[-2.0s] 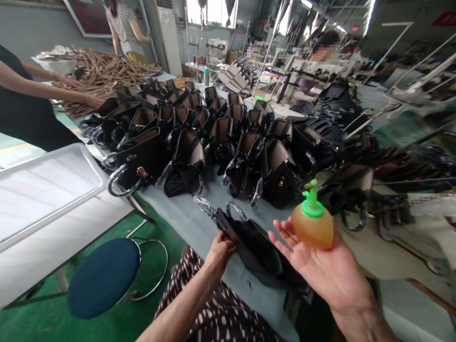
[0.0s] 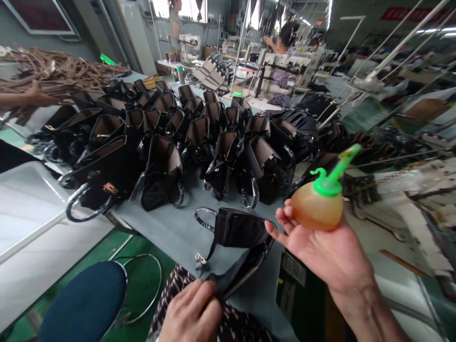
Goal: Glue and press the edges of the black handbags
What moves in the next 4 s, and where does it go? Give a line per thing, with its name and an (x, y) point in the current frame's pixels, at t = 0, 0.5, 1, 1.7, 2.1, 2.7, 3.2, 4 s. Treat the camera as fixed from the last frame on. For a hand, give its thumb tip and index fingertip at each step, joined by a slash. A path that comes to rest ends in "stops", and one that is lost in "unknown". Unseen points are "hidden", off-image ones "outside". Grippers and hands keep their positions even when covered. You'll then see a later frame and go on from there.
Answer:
amber glue bottle with green nozzle: (318, 205) (304, 213) (302, 215) (294, 212) (291, 214) (292, 211) (293, 221) (276, 219)
black handbag with plastic-wrapped handles: (237, 252) (239, 257) (220, 267) (223, 258) (228, 251) (227, 251) (214, 261) (171, 300)
left hand: (213, 304)/(217, 320) (269, 273)/(260, 262) (171, 255)/(169, 257) (229, 262)/(203, 246) (223, 234)/(203, 239) (212, 225)/(219, 225) (206, 214)/(213, 218) (199, 234)/(201, 235)
right hand: (319, 202)/(303, 199) (308, 207)/(289, 208) (317, 203)/(289, 205) (311, 201)/(284, 200) (309, 203)/(285, 200) (306, 200)/(281, 200) (299, 211)/(280, 217) (280, 211)/(270, 207)

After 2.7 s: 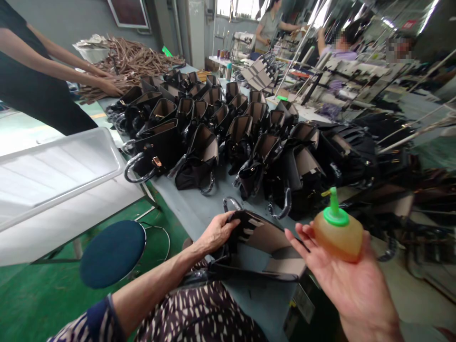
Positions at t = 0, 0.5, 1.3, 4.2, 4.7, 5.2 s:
amber glue bottle with green nozzle: (338, 235) (338, 246) (315, 237) hidden (286, 228) (280, 221)
black handbag with plastic-wrapped handles: (249, 251) (239, 255) (199, 274) (202, 260) (202, 254) (201, 251)
left hand: (239, 222)/(244, 223) (240, 209)/(243, 214) (232, 225)/(232, 226) (227, 225)/(227, 224) (226, 217)/(227, 218) (225, 214)/(228, 214)
right hand: (362, 227)/(326, 219) (349, 237)/(322, 236) (323, 230)/(308, 223) unknown

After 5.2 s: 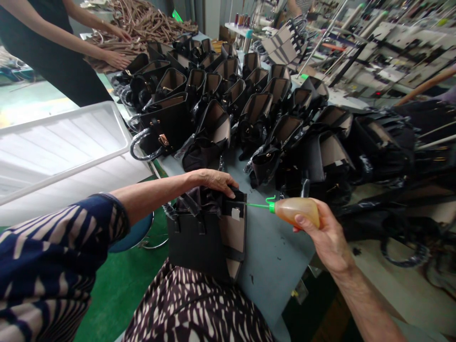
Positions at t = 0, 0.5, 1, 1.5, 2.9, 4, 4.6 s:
amber glue bottle with green nozzle: (296, 213) (292, 210) (290, 208) (290, 211) (290, 220) (290, 228) (289, 236)
right hand: (297, 215)/(301, 202) (292, 212)/(296, 198) (290, 210)/(294, 197) (289, 215)/(294, 199) (287, 223)/(293, 208) (288, 232)/(292, 217) (287, 240)/(290, 224)

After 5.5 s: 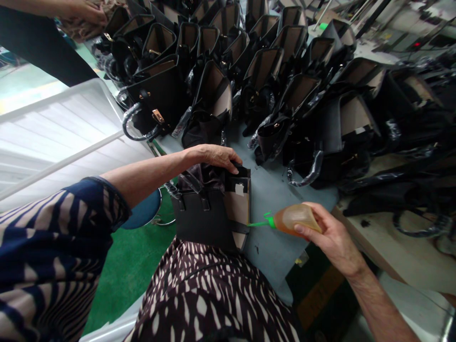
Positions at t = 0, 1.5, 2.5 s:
amber glue bottle with green nozzle: (296, 220) hidden (292, 198)
left hand: (236, 175)/(239, 176) (236, 190)/(245, 186) (241, 187)/(242, 188)

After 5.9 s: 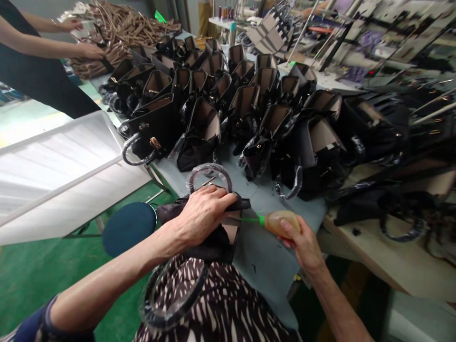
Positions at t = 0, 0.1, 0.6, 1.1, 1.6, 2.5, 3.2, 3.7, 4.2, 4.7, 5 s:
amber glue bottle with green nozzle: (282, 223) (281, 224) (280, 219) (278, 220) (278, 224) (280, 226) (279, 231) (279, 234) (279, 238) (279, 242) (280, 245)
left hand: (232, 209)/(234, 205) (231, 210)/(234, 205) (232, 213)/(233, 208) (232, 216)/(235, 209) (227, 227)/(234, 219) (230, 229)/(234, 220) stops
right hand: (283, 220)/(282, 219) (282, 221)/(281, 220) (279, 217)/(283, 217) (277, 217)/(281, 216) (277, 221)/(281, 221) (280, 222)/(280, 224) (278, 226)/(277, 227) (277, 229)/(277, 230) (278, 233)/(277, 234) (279, 239)/(277, 239) (280, 241)/(278, 243)

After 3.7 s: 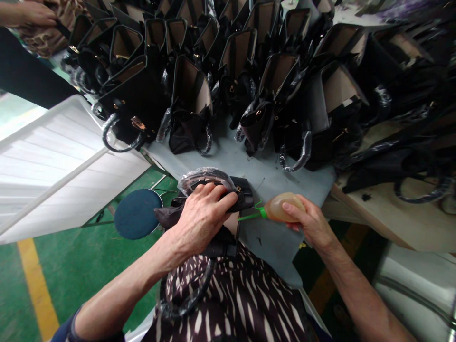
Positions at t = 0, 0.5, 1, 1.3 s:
amber glue bottle with green nozzle: (284, 208) (285, 212) (284, 217) (285, 220)
right hand: (283, 204)/(282, 205) (284, 208)/(282, 208) (284, 214)/(282, 214) (286, 217)/(284, 218)

